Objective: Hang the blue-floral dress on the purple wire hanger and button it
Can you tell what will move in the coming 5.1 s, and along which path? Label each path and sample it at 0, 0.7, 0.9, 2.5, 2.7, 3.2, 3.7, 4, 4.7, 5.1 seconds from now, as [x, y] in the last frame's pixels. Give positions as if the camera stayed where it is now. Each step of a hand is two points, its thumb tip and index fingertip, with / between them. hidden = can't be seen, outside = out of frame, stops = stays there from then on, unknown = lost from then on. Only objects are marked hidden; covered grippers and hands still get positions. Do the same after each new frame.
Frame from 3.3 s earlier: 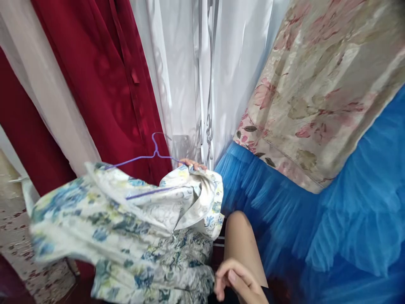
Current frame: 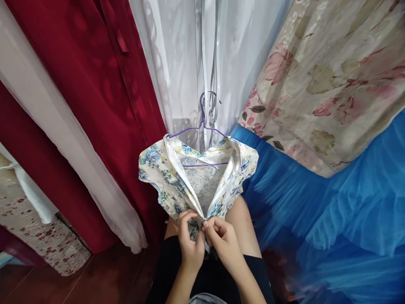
blue-floral dress: [196, 186] [194, 182] [194, 182] [223, 220] [229, 220] [249, 254] [241, 191] [222, 189] [206, 181] [210, 181]
left hand: [201, 223]/[196, 217] [202, 231]/[203, 234] [201, 224]/[202, 227] [230, 190]/[234, 194] [256, 206]/[261, 211] [227, 241]/[214, 245] [219, 208]/[223, 211] [203, 189]/[208, 192] [151, 152]/[157, 151] [163, 132]/[164, 131]
right hand: [205, 221]/[207, 234] [205, 151]/[207, 163] [211, 139]/[209, 147] [219, 222]/[220, 209] [231, 221]/[233, 199] [282, 263]/[271, 251] [260, 145]/[263, 141] [233, 141]/[234, 144] [237, 146]/[232, 147] [234, 145]/[227, 150]

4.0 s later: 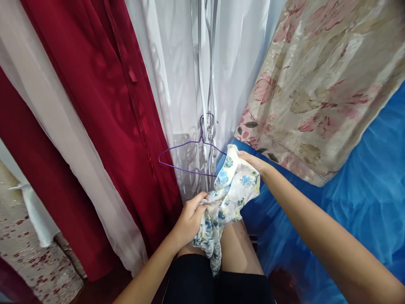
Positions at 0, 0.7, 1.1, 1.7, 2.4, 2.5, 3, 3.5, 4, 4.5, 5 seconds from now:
blue-floral dress: [225, 203] [209, 195] [213, 195] [214, 199] [194, 232] [185, 244] [175, 263] [214, 208] [215, 211] [211, 211] [214, 203]
purple wire hanger: [200, 155] [202, 151] [203, 151] [203, 151] [160, 170] [160, 176] [191, 202] [233, 148] [217, 155] [223, 152] [223, 152]
left hand: [207, 203]/[211, 206] [154, 167]/[160, 166] [166, 149]/[167, 148] [175, 148]/[174, 146] [167, 149]/[168, 166] [167, 150]/[169, 168] [229, 175]/[228, 196] unknown
right hand: [232, 156]/[233, 159] [235, 161]/[231, 161] [233, 160]/[227, 164] [261, 175]/[251, 177] [227, 265]/[207, 231] [226, 261]/[207, 226] [221, 211]/[222, 185] [259, 181]/[267, 160] [257, 190]/[267, 171] [218, 226]/[226, 238] [226, 236]/[230, 252]

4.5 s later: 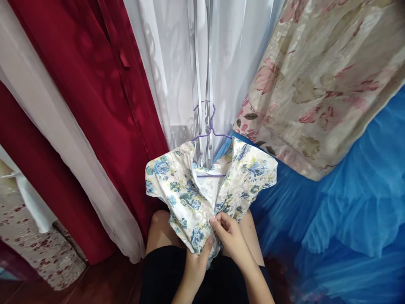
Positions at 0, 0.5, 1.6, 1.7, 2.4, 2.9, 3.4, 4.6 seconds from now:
blue-floral dress: [206, 203] [208, 195] [209, 192] [212, 199] [206, 182] [227, 210] [218, 247] [217, 196]
left hand: [211, 238]/[206, 221] [198, 230]/[185, 219] [217, 232]/[219, 233] [206, 196]/[209, 191] [149, 142]/[152, 144] [184, 195]/[185, 196] [214, 211]/[218, 214] [175, 188]/[173, 192]
right hand: [211, 218]/[218, 229] [218, 227]/[221, 243] [219, 157]/[212, 164] [217, 167]/[209, 174] [209, 188]/[208, 199] [245, 217]/[241, 220] unknown

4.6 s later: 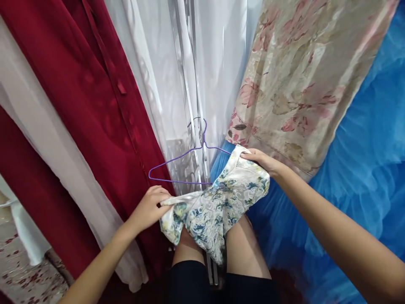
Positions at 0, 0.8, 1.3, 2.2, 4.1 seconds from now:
blue-floral dress: [215, 207] [198, 198] [198, 198] [209, 212] [189, 217]
purple wire hanger: [201, 162] [196, 155] [197, 154] [203, 154] [190, 161]
left hand: [175, 203]/[173, 207] [134, 174]/[142, 168] [132, 178]/[139, 173] [171, 162]/[172, 158] unknown
right hand: [237, 158]/[236, 160] [230, 166]/[224, 163] [232, 166]/[225, 165] [253, 173]/[252, 180] [214, 242]/[215, 256]

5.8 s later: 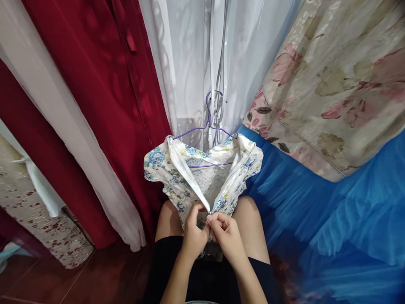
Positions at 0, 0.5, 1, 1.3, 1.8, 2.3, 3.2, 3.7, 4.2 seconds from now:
blue-floral dress: [202, 182] [200, 183] [201, 185] [206, 188] [206, 173] [215, 202] [254, 240] [230, 191] [210, 189]
left hand: [208, 215]/[208, 208] [201, 218]/[199, 225] [197, 199]/[198, 198] [204, 152]/[209, 149] unknown
right hand: [208, 215]/[211, 228] [208, 161]/[213, 177] [210, 145]/[208, 153] [208, 153]/[208, 163] [195, 178]/[201, 185] [227, 202]/[225, 209] [266, 212]/[277, 214] [245, 137]/[246, 141] [237, 147]/[236, 149]

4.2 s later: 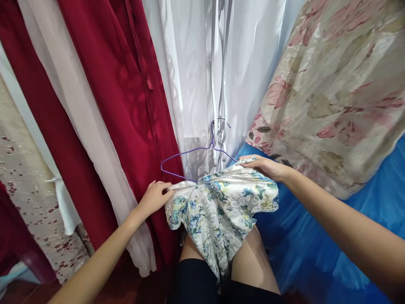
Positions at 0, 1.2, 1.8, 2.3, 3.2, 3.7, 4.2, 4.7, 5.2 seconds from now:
blue-floral dress: [218, 207] [224, 192] [160, 261] [219, 201] [223, 210] [220, 207] [218, 206] [220, 207] [221, 202]
purple wire hanger: [209, 159] [209, 144] [168, 192] [247, 147] [229, 157] stops
left hand: [174, 189]/[173, 194] [186, 153]/[185, 152] [210, 154]/[214, 158] unknown
right hand: [241, 166]/[241, 167] [271, 153]/[263, 160] [227, 211]/[221, 174] [269, 179]/[277, 163] [236, 230]/[240, 247] [232, 218]/[235, 228] [239, 221]/[236, 233] [232, 214]/[235, 225] [236, 224]/[238, 234]

